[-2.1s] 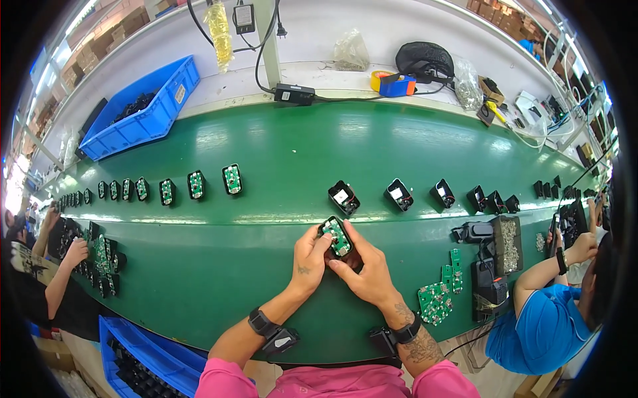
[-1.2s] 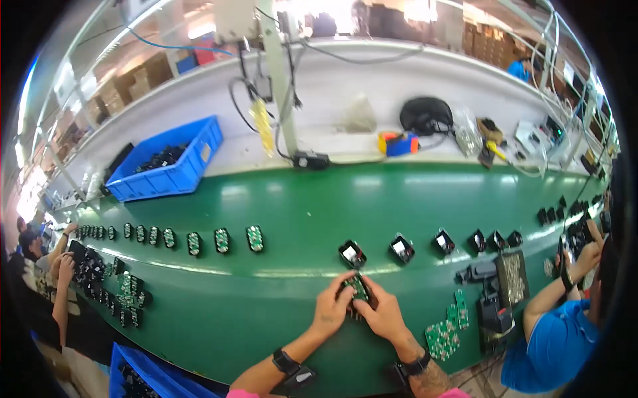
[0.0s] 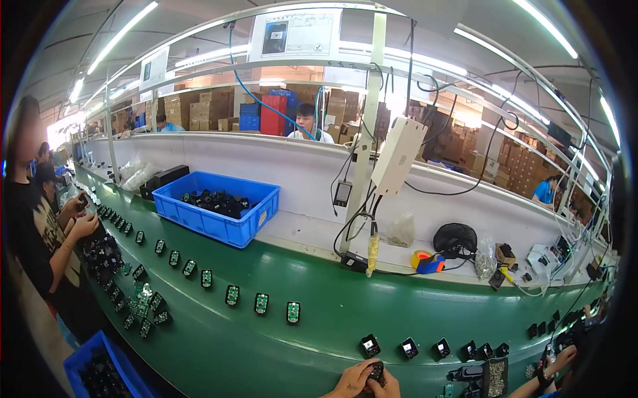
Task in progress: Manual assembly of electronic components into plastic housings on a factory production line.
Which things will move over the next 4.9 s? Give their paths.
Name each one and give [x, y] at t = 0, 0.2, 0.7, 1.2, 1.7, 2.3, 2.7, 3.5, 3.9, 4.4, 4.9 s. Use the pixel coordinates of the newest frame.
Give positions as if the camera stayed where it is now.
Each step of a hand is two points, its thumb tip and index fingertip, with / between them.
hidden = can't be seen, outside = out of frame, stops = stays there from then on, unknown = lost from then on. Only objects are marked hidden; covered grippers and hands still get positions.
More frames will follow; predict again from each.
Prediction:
black housing with circuit board: [376, 372] [375, 372] [375, 372] [373, 375] [367, 374] [329, 312] [322, 316] stops
black plastic housing: [370, 345] [370, 345] [370, 345] [370, 345] [370, 345] [370, 345] [369, 345] [368, 363] [374, 360] [379, 368] [380, 368]
green circuit board: [450, 390] [450, 390] [450, 390] [450, 390] [450, 390] [450, 390] [450, 390] [449, 380] [417, 367] [400, 352] [393, 357]
left hand: [372, 368]/[376, 360] [372, 368]/[377, 361] [371, 370]/[376, 361] [371, 370]/[374, 355] [367, 385]/[373, 356] [337, 340]/[335, 307] [375, 355]/[363, 329] [377, 373]/[374, 363] [377, 365]/[375, 364] [388, 375]/[385, 364] [391, 372]/[386, 360]
right hand: [372, 380]/[375, 367] [371, 380]/[377, 368] [376, 376]/[382, 363] [377, 375]/[381, 361] [368, 384]/[374, 370] outside outside [451, 379]/[457, 380] [419, 371]/[422, 367] [400, 361]/[410, 350] [396, 367]/[404, 355]

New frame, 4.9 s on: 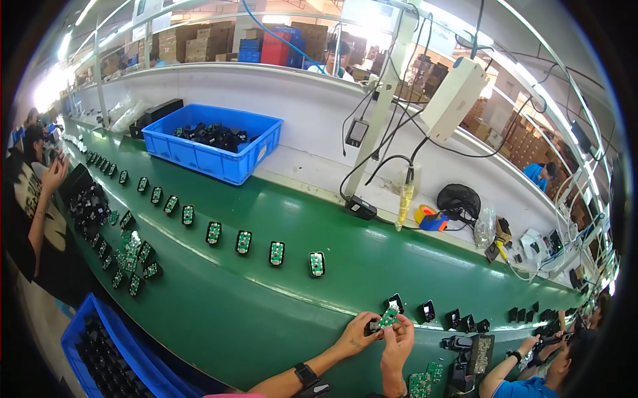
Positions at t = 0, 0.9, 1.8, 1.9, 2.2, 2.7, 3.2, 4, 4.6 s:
green circuit board: [388, 317] [384, 331] [388, 334] [387, 335] [384, 334] [385, 330] [382, 325] stops
left hand: [383, 332]/[379, 318] [380, 334]/[382, 331] [385, 343]/[382, 315] [385, 343]/[382, 314] [384, 339]/[385, 315] [384, 336]/[387, 317] [382, 329]/[381, 309] stops
right hand: [389, 328]/[399, 316] [397, 331]/[392, 328] [399, 332]/[396, 333] [398, 333]/[396, 334] [394, 332]/[393, 332] [389, 330]/[387, 329] stops

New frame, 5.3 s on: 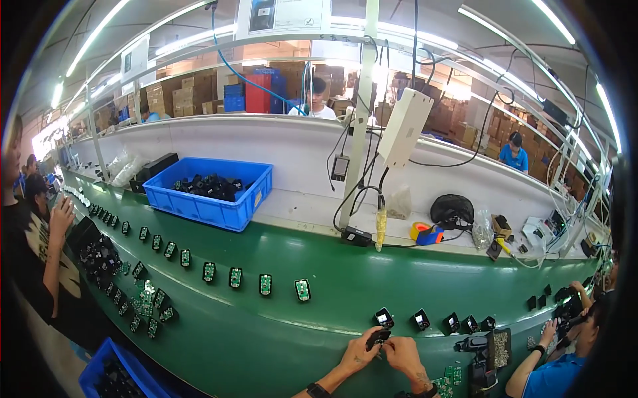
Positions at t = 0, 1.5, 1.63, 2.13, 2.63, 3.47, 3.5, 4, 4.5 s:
black plastic housing: [378, 338] [377, 337] [379, 333] [369, 330] [367, 327] [350, 315] [350, 316] [337, 302] [332, 298]
green circuit board: [381, 343] [377, 339] [379, 335] [370, 331] [367, 326] [348, 311] [347, 310] [337, 302] [332, 298]
left hand: [380, 345]/[380, 327] [374, 340]/[379, 322] [375, 339]/[379, 322] [368, 329]/[370, 319] [364, 326]/[365, 317] [342, 313]/[350, 316] [342, 314]/[350, 316] [331, 298]/[330, 293] [371, 324]/[361, 300]
right hand: [385, 346]/[386, 347] [381, 343]/[382, 353] [382, 340]/[384, 348] [378, 334]/[382, 339] [370, 329]/[371, 317] [362, 351]/[369, 338] [362, 351]/[367, 339] [358, 356]/[362, 346] [390, 371]/[392, 367]

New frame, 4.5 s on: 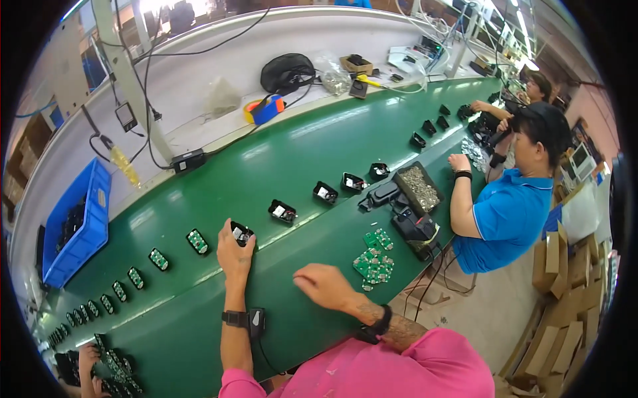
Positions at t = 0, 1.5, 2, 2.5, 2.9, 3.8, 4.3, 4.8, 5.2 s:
black plastic housing: [240, 235] [293, 265] [299, 257] [291, 242] [297, 240] [283, 237] [295, 243] [298, 240] [282, 228]
green circuit board: [370, 240] [295, 253] [302, 250] [301, 244] [297, 243] [288, 238] [301, 245] [308, 241] [293, 228]
left hand: [256, 237]/[229, 221] [297, 255]/[308, 268] [311, 261]/[311, 247] [300, 253]/[293, 226] [303, 246]/[299, 228] [290, 241]/[283, 223] [300, 249]/[296, 229] [302, 245]/[297, 226] [290, 239]/[275, 220]
right hand: [303, 279]/[304, 273] [306, 249]/[301, 246] [315, 246]/[309, 243] [311, 242]/[313, 239] [303, 244]/[303, 244] [299, 241]/[301, 242] [309, 247]/[311, 248] [309, 244]/[316, 245] [301, 229]/[306, 228]

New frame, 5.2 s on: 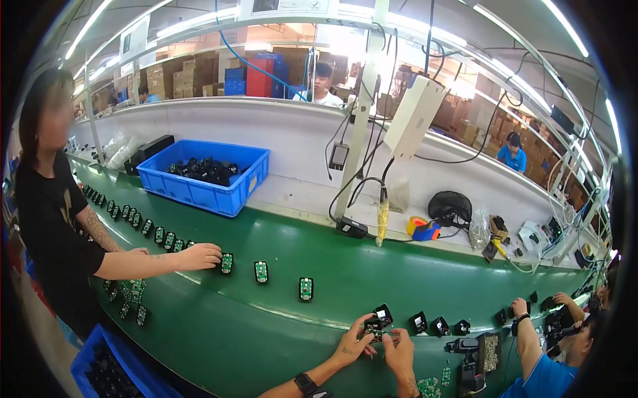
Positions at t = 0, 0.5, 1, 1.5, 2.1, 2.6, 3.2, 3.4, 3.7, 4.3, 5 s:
black plastic housing: [374, 327] [375, 332] [380, 330] [378, 331] [380, 332] [353, 317] [345, 310] [330, 294] [324, 288] stops
black plastic housing: [383, 314] [383, 314] [383, 314] [383, 314] [383, 314] [383, 314] [383, 314] [383, 314] [383, 314] [399, 356] [388, 359]
green circuit board: [378, 332] [382, 335] [383, 332] [380, 333] [365, 324] [353, 317] [346, 310] [330, 294] [324, 288] stops
left hand: [371, 339]/[371, 318] [379, 341]/[386, 319] [378, 337]/[387, 318] [381, 333]/[386, 320] [381, 331]/[385, 321] [350, 314]/[352, 315] [342, 306]/[345, 303] [330, 288]/[331, 282] [336, 287]/[328, 271] [384, 363]/[397, 339] [380, 367]/[380, 365]
right hand: [384, 337]/[386, 338] [390, 333]/[389, 336] [384, 338]/[387, 338] [387, 334]/[392, 338] [384, 331]/[385, 322] [362, 347]/[369, 335] [361, 350]/[364, 345] [360, 348]/[363, 345] [363, 355]/[365, 351] [390, 368]/[391, 367] [442, 373]/[451, 371]

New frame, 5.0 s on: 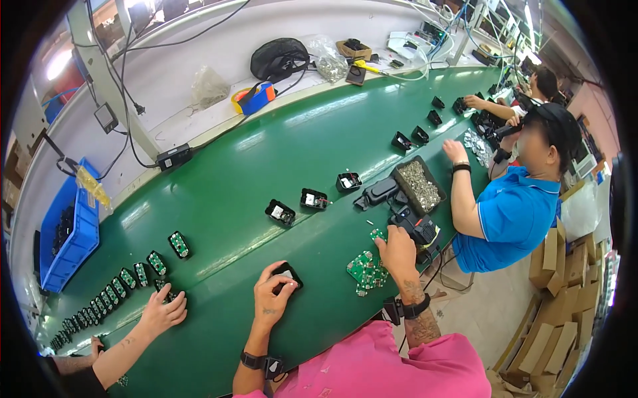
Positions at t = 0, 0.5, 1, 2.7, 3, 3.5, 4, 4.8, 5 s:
black plastic housing: [286, 279] [294, 286] [291, 280] [287, 259] [283, 254] [280, 259] stops
green circuit board: [378, 237] [384, 231] [300, 268] [294, 268] [291, 251] [284, 259] [285, 264] stops
left hand: [293, 285]/[292, 283] [298, 279]/[299, 282] [298, 278]/[298, 275] [292, 263]/[287, 242] [290, 259]/[283, 238] [286, 263]/[277, 244] [286, 270]/[276, 248] stops
right hand: [377, 243]/[387, 235] [386, 238]/[392, 231] [309, 259]/[317, 273] [293, 263]/[287, 257] [299, 250]/[295, 247] [293, 259]/[295, 260] [295, 265]/[297, 265] stops

